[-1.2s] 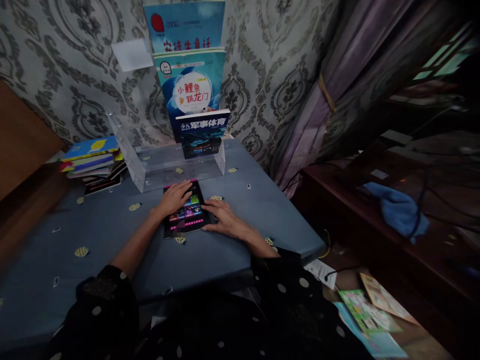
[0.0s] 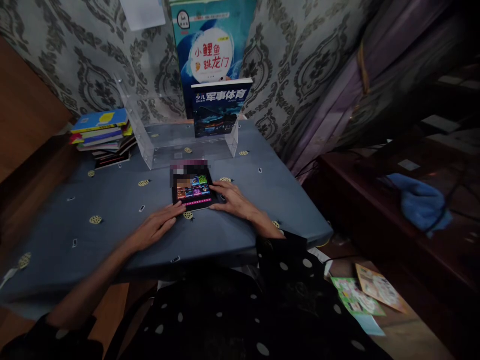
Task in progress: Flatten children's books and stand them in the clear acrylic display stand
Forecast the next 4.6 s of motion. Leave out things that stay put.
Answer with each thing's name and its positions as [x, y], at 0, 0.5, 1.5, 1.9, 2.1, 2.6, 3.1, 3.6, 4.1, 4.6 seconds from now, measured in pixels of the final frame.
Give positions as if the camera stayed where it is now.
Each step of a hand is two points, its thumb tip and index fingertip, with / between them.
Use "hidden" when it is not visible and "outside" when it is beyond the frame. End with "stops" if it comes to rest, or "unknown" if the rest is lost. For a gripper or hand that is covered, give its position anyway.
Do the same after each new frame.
black book with pink trim: [193, 188] [192, 186] [194, 187] [194, 185] [193, 185] [195, 185] [194, 188] [192, 189] [193, 186] [198, 169]
left hand: [175, 219]/[188, 207] [192, 224]/[203, 211] [212, 193]/[218, 186] [210, 220]/[221, 211] [201, 209]/[209, 199] [198, 207]/[206, 196] [197, 205]/[202, 192] [186, 177]/[182, 169] [178, 167]/[180, 170] [187, 162]/[184, 158]
right hand: [209, 207]/[207, 186] [209, 207]/[206, 183] [220, 183]/[221, 167] [216, 187]/[212, 179] [202, 192]/[196, 187] [168, 190]/[167, 179] [195, 182]/[196, 171] [196, 189]/[197, 176] [198, 183]/[202, 169] [212, 170]/[224, 149]

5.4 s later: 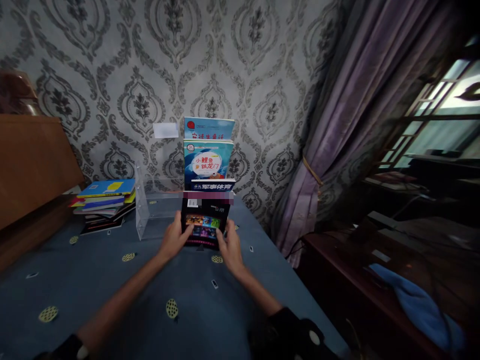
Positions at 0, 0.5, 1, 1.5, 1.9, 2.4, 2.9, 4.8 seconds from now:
black book with pink trim: [204, 221] [209, 181] [208, 186] [208, 193] [208, 193] [209, 192] stops
left hand: [193, 223]/[188, 218] [195, 183]/[193, 176] [193, 189]/[192, 185] [193, 193]/[191, 189] [193, 194]/[191, 191] [193, 194]/[191, 192] [191, 197]/[191, 193] [3, 283]/[4, 273]
right hand: [218, 228]/[217, 219] [224, 185]/[226, 181] [224, 189]/[223, 186] [225, 195]/[225, 187] [226, 196]/[221, 191] stops

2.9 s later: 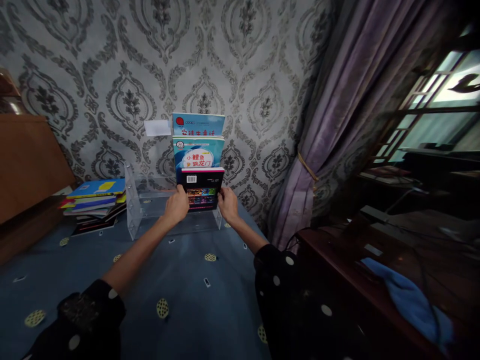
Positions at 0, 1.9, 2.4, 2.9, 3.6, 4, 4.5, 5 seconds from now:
blue book with yellow patch: [100, 187] [100, 187] [100, 187] [100, 187] [100, 187] [103, 188] [102, 192] [89, 270]
left hand: [183, 196]/[184, 192] outside outside outside [43, 258]/[22, 251] [122, 195]/[115, 189] [107, 201]/[110, 194] [42, 288]/[63, 263]

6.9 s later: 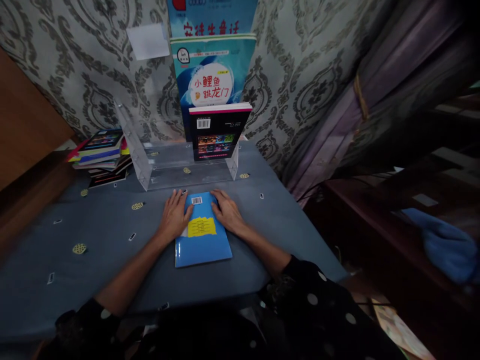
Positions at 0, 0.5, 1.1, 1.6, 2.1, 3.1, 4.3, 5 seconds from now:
blue book with yellow patch: [201, 227] [201, 228] [201, 228] [211, 224] stops
left hand: [190, 205]/[187, 193] [189, 208]/[186, 198] [190, 207]/[192, 198] [200, 204]/[200, 195] [204, 203]/[204, 194] [220, 203]/[220, 192] [226, 204]/[231, 196] [229, 208]/[231, 196]
right hand: [212, 202]/[208, 192] [212, 203]/[207, 192] [213, 203]/[206, 191] [222, 199]/[215, 190] [227, 196]/[220, 186] [229, 196]/[222, 184] [233, 196]/[228, 180] [231, 199]/[222, 182]

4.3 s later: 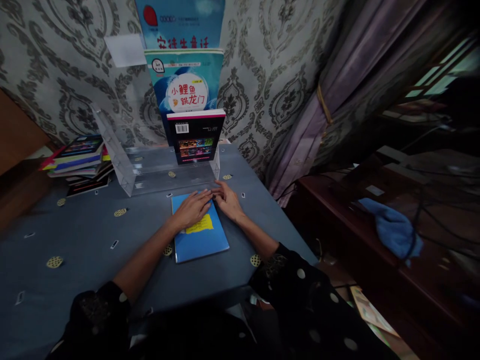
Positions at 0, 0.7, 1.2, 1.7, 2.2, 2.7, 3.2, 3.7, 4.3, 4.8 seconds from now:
left hand: [209, 205]/[214, 197] [212, 208]/[215, 197] [212, 208]/[215, 197] [214, 213]/[217, 202] [217, 220]/[220, 206] [221, 232]/[221, 215] [228, 257]/[228, 230] [232, 283]/[233, 250] [226, 288]/[229, 256] [173, 265]/[183, 246]
right hand: [217, 197]/[212, 181] [215, 200]/[206, 184] [216, 201]/[204, 189] [218, 205]/[206, 192] [220, 210]/[208, 197] [224, 220]/[212, 206] [231, 237]/[217, 221] [239, 258]/[224, 241] [230, 264]/[214, 246] [224, 253]/[212, 236]

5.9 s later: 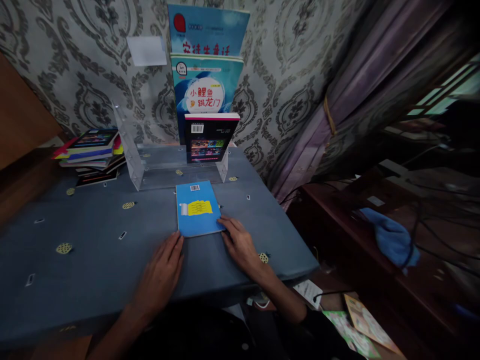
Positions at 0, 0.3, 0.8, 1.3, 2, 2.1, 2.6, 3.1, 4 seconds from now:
left hand: [180, 256]/[186, 235] [179, 256]/[186, 234] [210, 251]/[214, 234] [223, 249]/[227, 231] [196, 258]/[196, 242] [196, 258]/[195, 242] [196, 257]/[196, 236] [195, 258]/[197, 237] [186, 200]/[183, 190]
right hand: [224, 232]/[213, 221] [224, 232]/[216, 219] [229, 230]/[219, 217] [230, 232]/[218, 218] [172, 246]/[165, 229] [171, 240]/[164, 223] [170, 208]/[168, 196] [192, 197]/[192, 186] [201, 194]/[202, 185]

